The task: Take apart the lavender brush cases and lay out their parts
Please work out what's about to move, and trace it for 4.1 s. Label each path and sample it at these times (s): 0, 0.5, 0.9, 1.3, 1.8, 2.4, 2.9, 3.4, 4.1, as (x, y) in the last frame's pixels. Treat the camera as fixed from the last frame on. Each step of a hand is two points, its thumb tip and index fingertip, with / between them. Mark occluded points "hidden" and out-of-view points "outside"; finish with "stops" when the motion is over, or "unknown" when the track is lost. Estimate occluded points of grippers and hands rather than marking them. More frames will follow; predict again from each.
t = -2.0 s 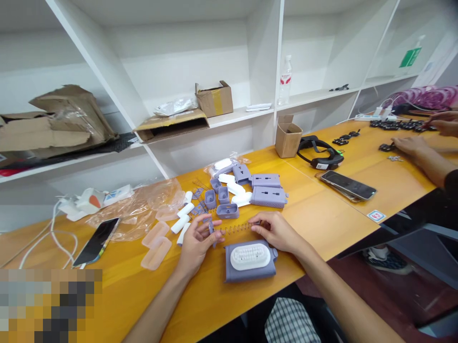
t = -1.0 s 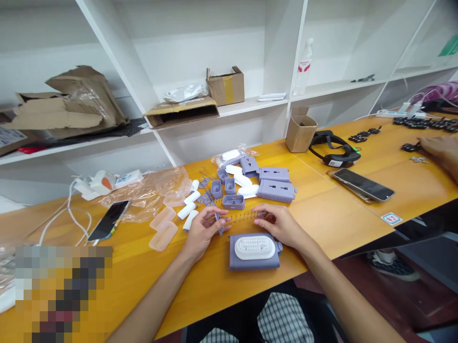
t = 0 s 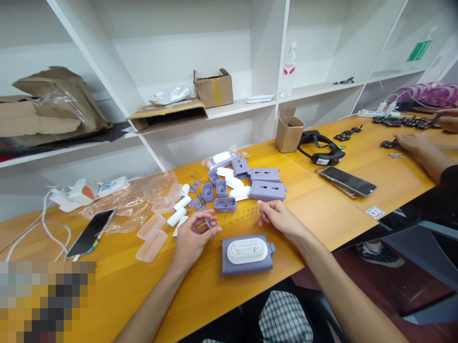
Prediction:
metal coil spring: (238, 216) (235, 217) (235, 223) (235, 223) (235, 224) (236, 220) (241, 207) (240, 213) (232, 217)
small lavender plate: (209, 224) (211, 225) (216, 227) (221, 226) (220, 225) (217, 223) (209, 220) (208, 224) (213, 230)
left hand: (220, 227)/(210, 219) (221, 229)/(212, 222) (226, 231)/(218, 225) (227, 231)/(224, 220) (225, 229)/(223, 218) (220, 226)/(217, 215) (213, 220)/(207, 212) (213, 221)/(212, 214) (214, 227)/(215, 226)
right hand: (255, 200)/(267, 219) (248, 220)/(244, 219) (244, 220)/(240, 220) (243, 222)/(240, 221) (244, 221)/(242, 230) (247, 220)/(244, 219) (254, 214)/(253, 215) (248, 220)/(251, 219) (248, 226)/(240, 226)

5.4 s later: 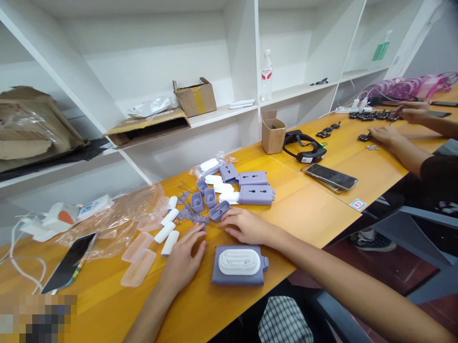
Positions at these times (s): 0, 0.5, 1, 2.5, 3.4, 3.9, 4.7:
lavender case shell: (238, 268) (238, 268) (238, 268) (238, 268) (214, 251) (217, 252) (213, 248)
white oval brush: (239, 262) (239, 262) (239, 262) (239, 262) (213, 242) (214, 244) (221, 227)
left hand: (205, 241)/(209, 236) (192, 273)/(197, 255) (195, 273)/(193, 253) (197, 276)/(195, 255) (212, 268)/(209, 236) (212, 270)/(210, 236) (208, 265)/(205, 235)
right hand: (227, 229)/(219, 229) (263, 230)/(254, 221) (255, 238)/(251, 218) (260, 233)/(251, 223) (209, 253)/(216, 239) (219, 256)/(221, 245) (226, 234)/(233, 236)

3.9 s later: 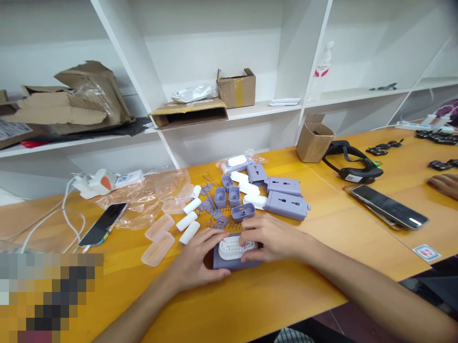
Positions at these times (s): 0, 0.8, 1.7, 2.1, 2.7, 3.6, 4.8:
lavender case shell: (236, 255) (233, 249) (246, 262) (245, 254) (245, 254) (262, 261) (297, 221)
white oval brush: (237, 247) (248, 231) (266, 219) (261, 216) stops
left hand: (229, 273)/(231, 236) (226, 267)/(226, 233) (233, 281)/(234, 253) (223, 274)/(226, 240) (191, 286)/(191, 255) (190, 287)/(190, 255) (207, 273)/(200, 247)
right hand: (241, 262)/(243, 250) (254, 242)/(260, 245) (277, 228)/(270, 222) (286, 243)/(274, 221) (274, 273)/(270, 237) (268, 283)/(258, 271) (246, 280)/(247, 242)

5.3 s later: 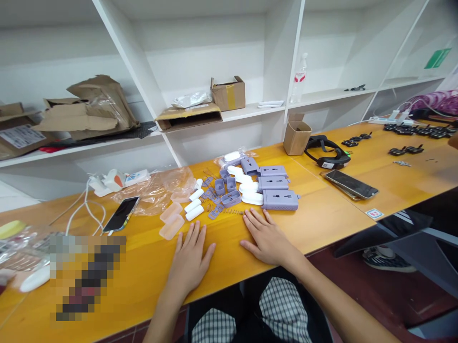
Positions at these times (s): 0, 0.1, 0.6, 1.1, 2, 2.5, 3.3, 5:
lavender case with white brush: (232, 159) (232, 159) (232, 159) (232, 156) (225, 161) (224, 206) (225, 212) (282, 205)
clear plastic bag: (245, 153) (245, 153) (245, 153) (243, 151) (244, 152) (245, 192) (247, 201) (182, 181)
left hand: (212, 245)/(206, 227) (211, 245)/(206, 227) (212, 243)/(211, 230) (233, 162)/(232, 151) (219, 176)/(219, 150) (214, 216)/(218, 199) (215, 223)/(219, 202) (171, 196)/(152, 179)
right hand: (240, 243)/(242, 218) (240, 244)/(241, 218) (240, 243)/(241, 217) (240, 244)/(239, 219) (244, 235)/(240, 213) (253, 208)/(257, 203) (281, 191)/(281, 187) (289, 193)/(291, 185)

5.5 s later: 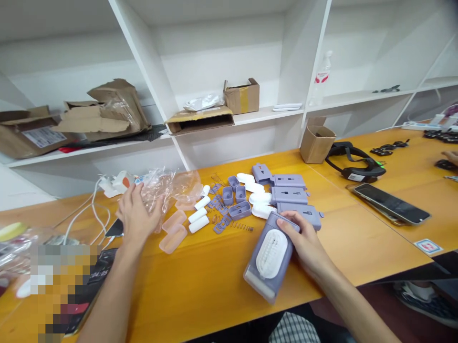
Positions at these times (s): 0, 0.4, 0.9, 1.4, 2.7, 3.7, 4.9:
lavender case with white brush: (273, 253) (264, 240) (250, 247) (248, 241) (257, 246) (252, 244) (260, 246)
translucent plastic cap: (260, 286) (241, 254) (227, 260) (223, 243) (215, 257) (181, 242) (180, 243)
left hand: (163, 197)/(146, 184) (154, 197)/(150, 191) (163, 200)/(168, 198) (234, 258)/(240, 231) (218, 276)/(225, 226) (180, 257)/(184, 252) (236, 261)/(242, 235)
right hand: (278, 218)/(279, 218) (283, 221)/(279, 218) (260, 257)/(257, 229) (266, 253)/(265, 236) (269, 266)/(260, 232) (266, 268)/(260, 230) (276, 266)/(268, 227)

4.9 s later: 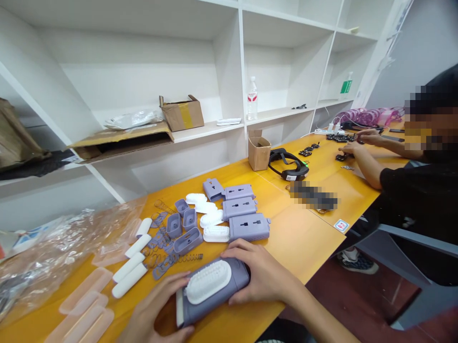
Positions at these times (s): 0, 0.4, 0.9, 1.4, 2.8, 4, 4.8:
lavender case with white brush: (213, 288) (213, 289) (213, 291) (214, 292) (213, 274) (213, 282) (211, 284)
left hand: (186, 321)/(190, 281) (188, 323)/(186, 299) outside/(183, 303) (182, 323)/(187, 306) (190, 305)/(189, 279) (186, 329)/(188, 287) (176, 323)/(182, 297)
right hand: (232, 308)/(218, 260) (233, 305)/(218, 260) (232, 305)/(219, 261) (234, 307)/(218, 264) (234, 282)/(222, 257) (235, 287)/(223, 263) (235, 291)/(223, 266)

